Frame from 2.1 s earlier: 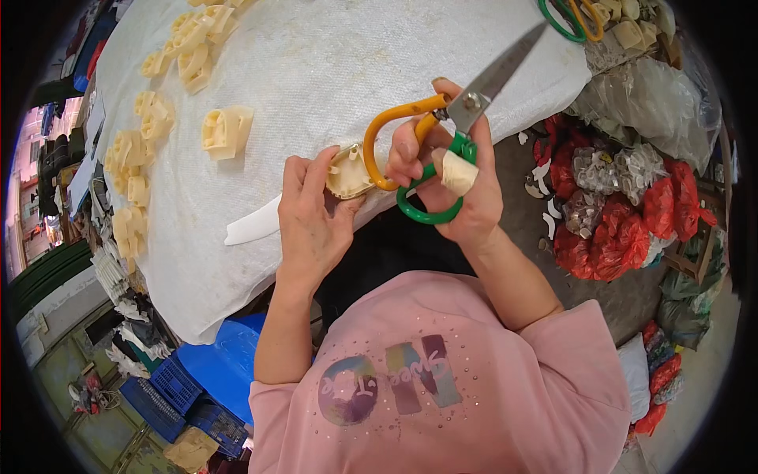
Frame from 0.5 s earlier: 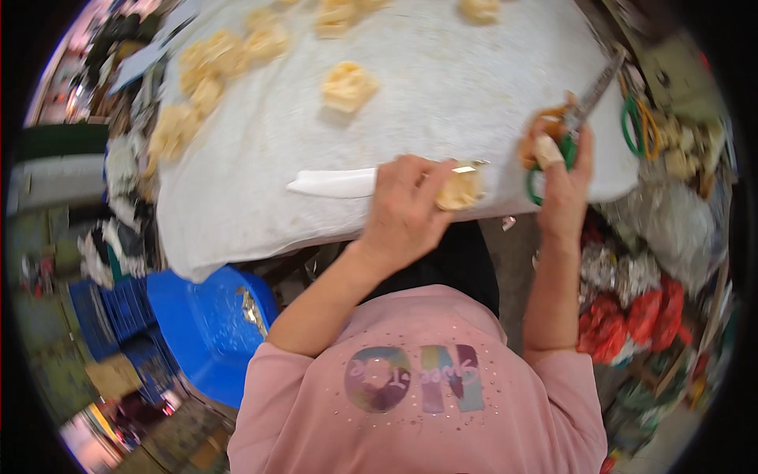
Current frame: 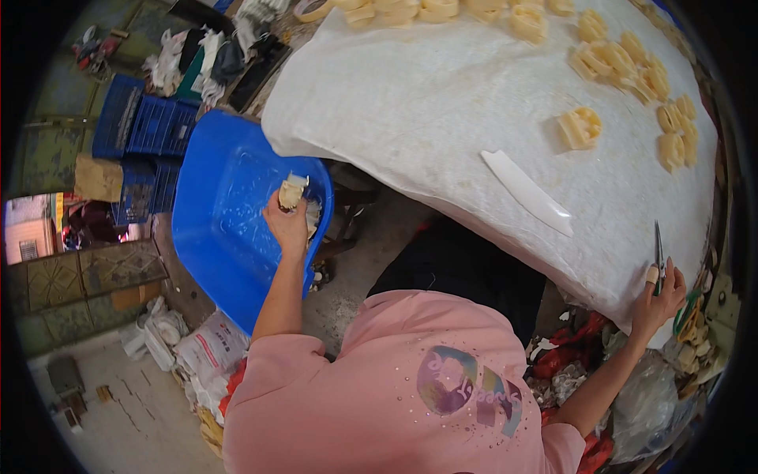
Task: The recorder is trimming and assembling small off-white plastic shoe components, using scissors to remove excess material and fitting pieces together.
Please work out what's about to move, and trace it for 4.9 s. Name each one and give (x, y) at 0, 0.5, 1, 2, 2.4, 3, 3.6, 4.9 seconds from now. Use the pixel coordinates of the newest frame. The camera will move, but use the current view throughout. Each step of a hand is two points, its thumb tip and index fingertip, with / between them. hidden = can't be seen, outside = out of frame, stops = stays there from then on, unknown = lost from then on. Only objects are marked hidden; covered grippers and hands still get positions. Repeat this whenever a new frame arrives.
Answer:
white-backed gold covering strip: (527, 192) (514, 183) (506, 186) (587, 133) (546, 162) (538, 208) (544, 213) (541, 236)
off-white plastic shoe heel: (672, 150) (672, 150) (672, 150) (640, 146) (609, 227) (563, 259) (562, 259) (550, 248)
left hand: (304, 199)/(279, 187) (351, 193)/(342, 174) (526, 208)/(539, 198) (575, 134)/(582, 118) (531, 155)/(550, 154) (524, 206)/(554, 203) (528, 213)/(557, 207) (527, 225)/(539, 223)
right hand: (656, 274)/(670, 257) (539, 212)/(544, 186) (550, 221)/(543, 193) (637, 149)/(646, 142) (604, 239)/(624, 210) (553, 259)/(587, 251) (552, 264)/(584, 250) (540, 273)/(540, 250)

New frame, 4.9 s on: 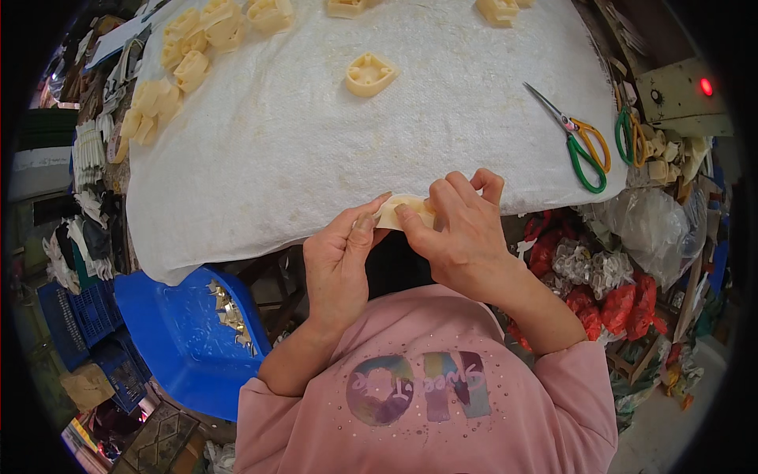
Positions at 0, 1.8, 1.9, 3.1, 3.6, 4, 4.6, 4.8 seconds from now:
white-backed gold covering strip: (386, 213) (390, 224) (391, 223) (405, 228) (405, 232) (406, 229) (411, 182) (424, 193)
off-white plastic shoe heel: (409, 213) (417, 232) (418, 231) (442, 243) (444, 248) (445, 243) (399, 219) (406, 237)
left hand: (367, 212)/(387, 195) (384, 244)/(378, 227) (381, 241)/(377, 227) (407, 237)/(398, 233) (413, 245)/(398, 242) (417, 237)/(402, 227) (383, 233)/(371, 240) (396, 249)/(384, 254)
right hand: (427, 235)/(402, 221) (423, 238)/(408, 222) (423, 238)/(407, 222) (437, 242)/(414, 229) (443, 241)/(414, 231) (435, 238)/(411, 226) (431, 263)/(444, 194) (475, 233)/(480, 195)

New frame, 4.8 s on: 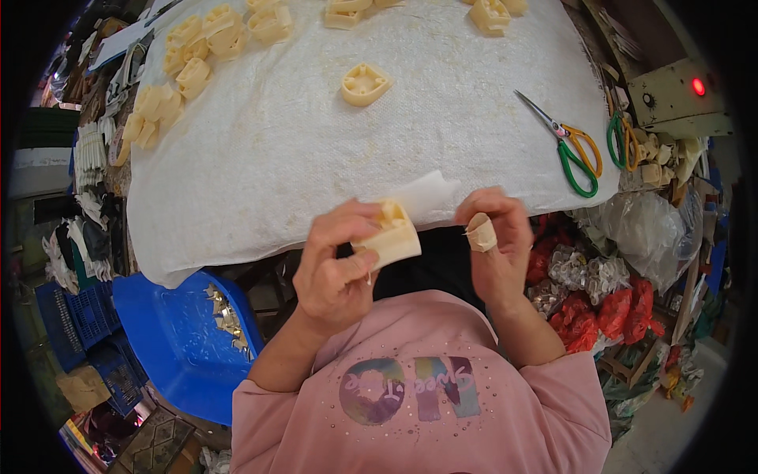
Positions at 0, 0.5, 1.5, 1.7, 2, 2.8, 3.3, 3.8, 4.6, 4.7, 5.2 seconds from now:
white-backed gold covering strip: (412, 198) (426, 228) (434, 232) (428, 225) (426, 218) (408, 239) (412, 232) (441, 234) (403, 204) (399, 205) (405, 208)
off-white plastic shoe heel: (388, 235) (413, 249) (425, 256) (420, 248) (412, 229) (431, 249) (438, 255) (427, 244) (404, 236) stops
left hand: (387, 252)/(373, 256) (404, 272)/(399, 280) (413, 269)/(407, 276) (409, 262)/(407, 272) (409, 245)/(394, 244) (425, 244)/(416, 235) (427, 240)/(419, 234) (418, 239)/(411, 237) (393, 227)/(406, 187) (387, 223)/(402, 190) (382, 218)/(403, 182)
right hand: (462, 236)/(467, 199) (471, 230)/(451, 226) (437, 269)/(418, 212) (426, 263)/(409, 204) (445, 221)/(435, 175) (438, 234)/(442, 231) (443, 227)/(454, 231) (464, 208)/(450, 183) (410, 264)/(434, 192) (410, 265)/(430, 193) (412, 269)/(417, 202)

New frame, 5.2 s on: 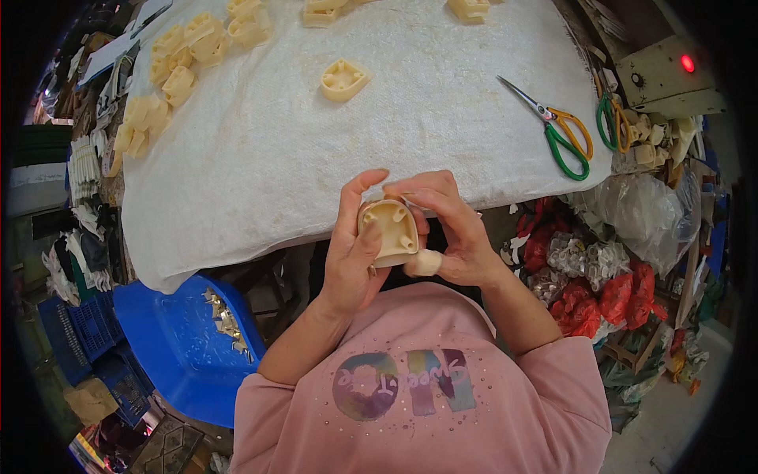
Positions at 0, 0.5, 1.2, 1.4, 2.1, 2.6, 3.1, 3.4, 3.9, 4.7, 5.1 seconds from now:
white-backed gold covering strip: (388, 199) (384, 196) (378, 193) (381, 194) (375, 183) (391, 211) (377, 213) (361, 200) (394, 246) (409, 258) (417, 246)
off-white plastic shoe heel: (388, 231) (408, 252) (385, 224) (391, 223) (383, 213) (391, 211) (387, 224) (378, 214) (399, 218) (415, 233) (411, 222)
left hand: (364, 210)/(387, 174) (383, 215)/(393, 174) (346, 204)/(372, 179) (358, 207)/(382, 184) (378, 224)/(353, 159) (385, 239)/(359, 159) (363, 226)/(367, 166) (338, 217)/(353, 157) (407, 244)/(390, 186) (421, 245)/(408, 197) (419, 229)/(398, 197)
right hand: (399, 260)/(399, 193) (397, 221)/(384, 217) (407, 217)/(374, 187) (406, 219)/(389, 183) (405, 206)/(383, 170) (403, 208)/(404, 197) (411, 206)/(408, 206) (421, 198)/(409, 191) (433, 192)/(416, 188) (426, 195)/(415, 199) (428, 187)/(406, 181)

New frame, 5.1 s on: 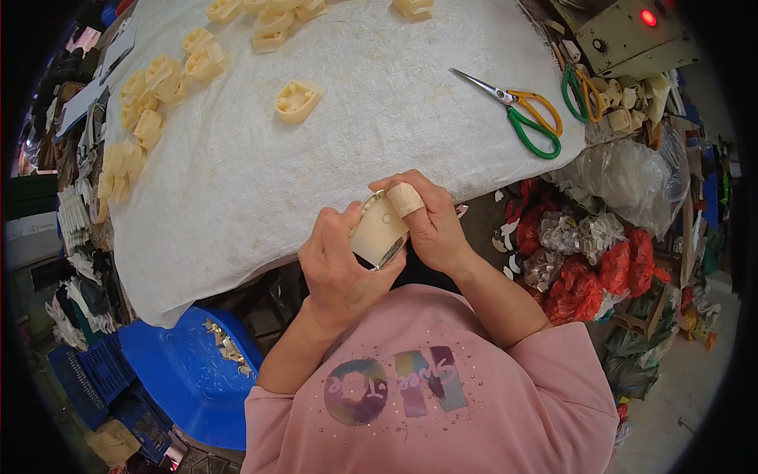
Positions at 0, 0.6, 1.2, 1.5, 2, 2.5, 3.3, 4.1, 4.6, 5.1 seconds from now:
scissors with green and yellow handles: (512, 104) (512, 104) (512, 104) (512, 104) (512, 104) (512, 104) (512, 104) (512, 104) (467, 222) (447, 229)
white-backed gold covering strip: (388, 252) (375, 185) (373, 185) (372, 167) (311, 217) (325, 236) (354, 237) (359, 234) (331, 233) (330, 244)
off-white plastic shoe heel: (379, 230) (368, 216) (374, 222) (375, 199) (325, 203) (342, 220) (361, 217) (353, 213) (329, 213) (331, 221)
left hand: (390, 235)/(360, 208) (382, 225)/(364, 193) (387, 231)/(371, 184) (400, 226)/(349, 170) (302, 218)/(331, 166) (304, 243)/(342, 178) (363, 249)/(352, 176) (378, 240)/(345, 182) (338, 239)/(323, 188) (338, 244)/(329, 194)
right hand: (389, 193)/(370, 190) (382, 211)/(374, 173) (397, 200)/(377, 175) (397, 182)/(386, 159) (394, 210)/(385, 182) (374, 233)/(373, 215) (393, 217)/(393, 200) (542, 130)/(525, 91) (474, 244)/(465, 185) (472, 239)/(454, 203)

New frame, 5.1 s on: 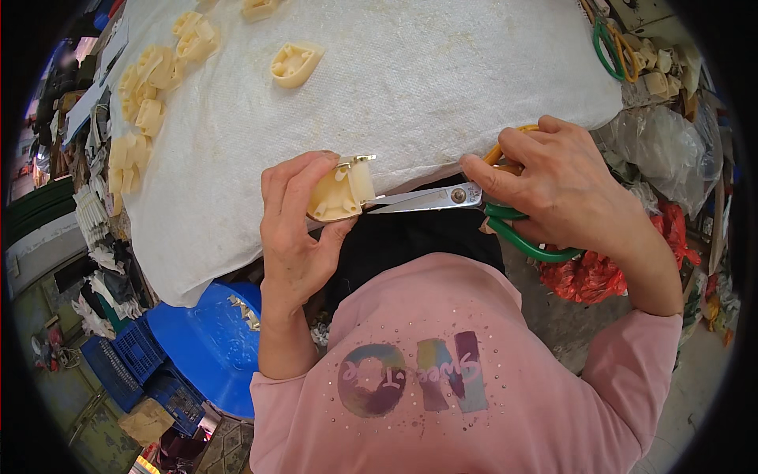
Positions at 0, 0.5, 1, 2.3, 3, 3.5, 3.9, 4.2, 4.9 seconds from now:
scissors with green and yellow handles: (471, 197) (488, 192) (488, 188) (462, 225) (467, 218) (484, 199) (492, 195) (514, 113) (480, 116)
white-backed gold covering strip: (340, 214) (352, 218) (346, 215) (341, 226) (334, 216) (338, 219) (346, 219) (353, 199) (354, 179)
off-white plastic shoe heel: (340, 190) (352, 193) (346, 190) (344, 203) (337, 190) (342, 194) (350, 196) (352, 177) (359, 157)
left hand: (351, 213)/(334, 160) (362, 214)/(342, 162) (362, 210)/(333, 161) (366, 215)/(329, 175) (357, 203)/(320, 166) (355, 216)/(334, 166) (361, 218)/(343, 166) (364, 201)/(338, 154) (356, 190)/(350, 134)
right hand: (502, 207)/(480, 166) (508, 189)/(496, 159) (504, 186)/(494, 156) (450, 262)/(439, 216) (463, 245)/(455, 211) (496, 222)/(484, 173) (503, 199)/(485, 165) (507, 155)/(492, 93) (437, 146)/(419, 94)

